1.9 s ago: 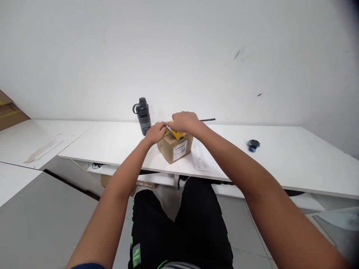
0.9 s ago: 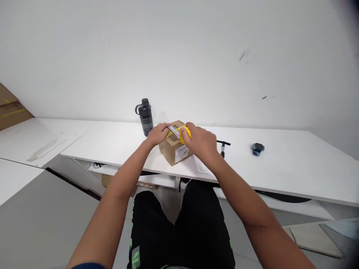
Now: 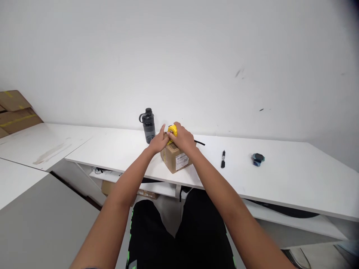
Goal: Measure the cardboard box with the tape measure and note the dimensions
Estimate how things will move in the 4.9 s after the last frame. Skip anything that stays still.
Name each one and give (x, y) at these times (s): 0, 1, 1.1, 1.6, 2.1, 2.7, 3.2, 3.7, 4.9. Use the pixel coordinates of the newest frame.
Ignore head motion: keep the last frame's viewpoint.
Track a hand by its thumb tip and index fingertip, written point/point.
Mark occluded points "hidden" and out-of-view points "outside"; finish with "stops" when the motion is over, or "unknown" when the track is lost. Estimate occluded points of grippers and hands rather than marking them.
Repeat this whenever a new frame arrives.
yellow tape measure: (173, 132) (159, 140) (157, 142) (148, 143) (178, 148) (190, 152) (191, 152) (170, 145) (198, 175)
small cardboard box with yellow tape: (176, 155) (159, 160) (157, 160) (162, 159) stops
left hand: (169, 135)/(166, 125) (141, 150)/(141, 146) (145, 150)/(141, 145) (152, 155)/(151, 145) (151, 154)/(151, 146) (150, 153)/(151, 145) (150, 153)/(151, 146) (151, 153)/(151, 144) (202, 170)/(197, 171)
right hand: (170, 133)/(174, 125) (156, 137)/(159, 137) (153, 140)/(157, 138) (144, 147)/(143, 137) (173, 152)/(173, 143) (187, 156)/(187, 144) (186, 156)/(187, 143) (165, 150)/(167, 137) (228, 153)/(231, 149)

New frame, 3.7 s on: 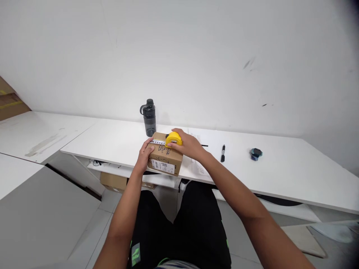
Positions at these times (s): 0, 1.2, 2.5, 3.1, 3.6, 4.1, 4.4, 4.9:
yellow tape measure: (174, 139) (201, 169) (199, 165) stops
black pen: (223, 153) (223, 153) (230, 166) stops
left hand: (153, 147)/(152, 137) (205, 164)/(199, 165) (201, 159)/(197, 162) (199, 156)/(193, 154) (200, 157)/(197, 153) (197, 155)/(194, 152) (198, 156)/(193, 154) (199, 157)/(195, 155)
right hand: (169, 144)/(171, 131) (230, 148)/(232, 143) (211, 162)/(213, 169) (212, 162)/(215, 170) (212, 162)/(218, 170) stops

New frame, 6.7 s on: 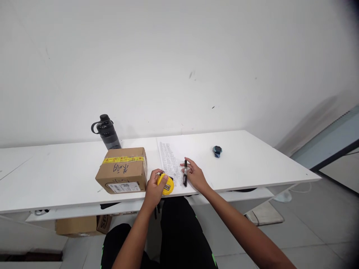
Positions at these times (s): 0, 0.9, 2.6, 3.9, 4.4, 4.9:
yellow tape measure: (166, 185) (166, 185) (170, 181) (155, 236) (175, 164) (153, 159)
black pen: (186, 173) (175, 166) (179, 169) stops
left hand: (166, 175)/(163, 173) (167, 177)/(163, 174) (172, 176)/(168, 171) (138, 253)/(140, 241) (83, 160)/(84, 167) (113, 162)/(109, 164)
right hand: (183, 168)/(184, 159) (183, 166)/(186, 157) (203, 202)/(232, 173) (165, 245)/(160, 214) (181, 169)/(177, 152) (151, 169)/(150, 148)

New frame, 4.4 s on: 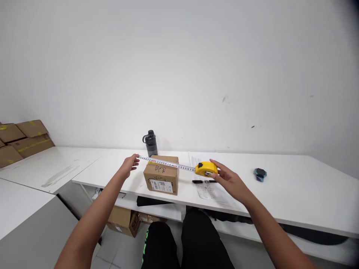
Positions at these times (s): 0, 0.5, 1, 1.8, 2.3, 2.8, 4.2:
yellow tape measure: (206, 169) (188, 163) (189, 163) (188, 164) (187, 163) (162, 208) (161, 177)
left hand: (141, 155)/(140, 160) (157, 161)/(153, 163) (159, 160)/(155, 164) (156, 162)/(154, 164) (156, 157)/(154, 157) (169, 142)/(168, 140) (175, 153)/(170, 155)
right hand: (211, 173)/(209, 160) (185, 170)/(185, 154) (186, 170)/(189, 154) (183, 172)/(189, 154) (185, 171)/(189, 156) (160, 212)/(165, 197) (156, 182)/(158, 170)

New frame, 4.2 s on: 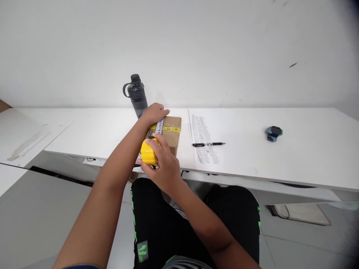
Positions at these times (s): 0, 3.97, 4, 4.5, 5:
yellow tape measure: (149, 152) (140, 123) (140, 123) (140, 128) (139, 130)
small cardboard box with yellow tape: (167, 136) (147, 155) (151, 153) (148, 153) (148, 153)
right hand: (142, 159)/(145, 142) (137, 132)/(137, 119) (137, 132)/(136, 119) (138, 138)/(138, 125) (138, 139)/(143, 130)

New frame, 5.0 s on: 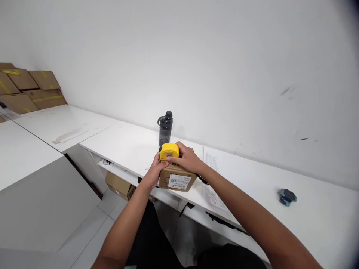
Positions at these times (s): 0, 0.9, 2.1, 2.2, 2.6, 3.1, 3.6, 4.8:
yellow tape measure: (169, 152) (173, 153) (213, 160) (212, 161) (212, 161) (212, 161) (183, 154) (223, 198)
right hand: (168, 158)/(172, 152) (172, 161)/(174, 152) (212, 168)/(213, 160) (212, 169)/(213, 160) (211, 169)/(212, 160) (209, 169)/(211, 160) (182, 163)/(183, 152) (230, 188)/(225, 182)

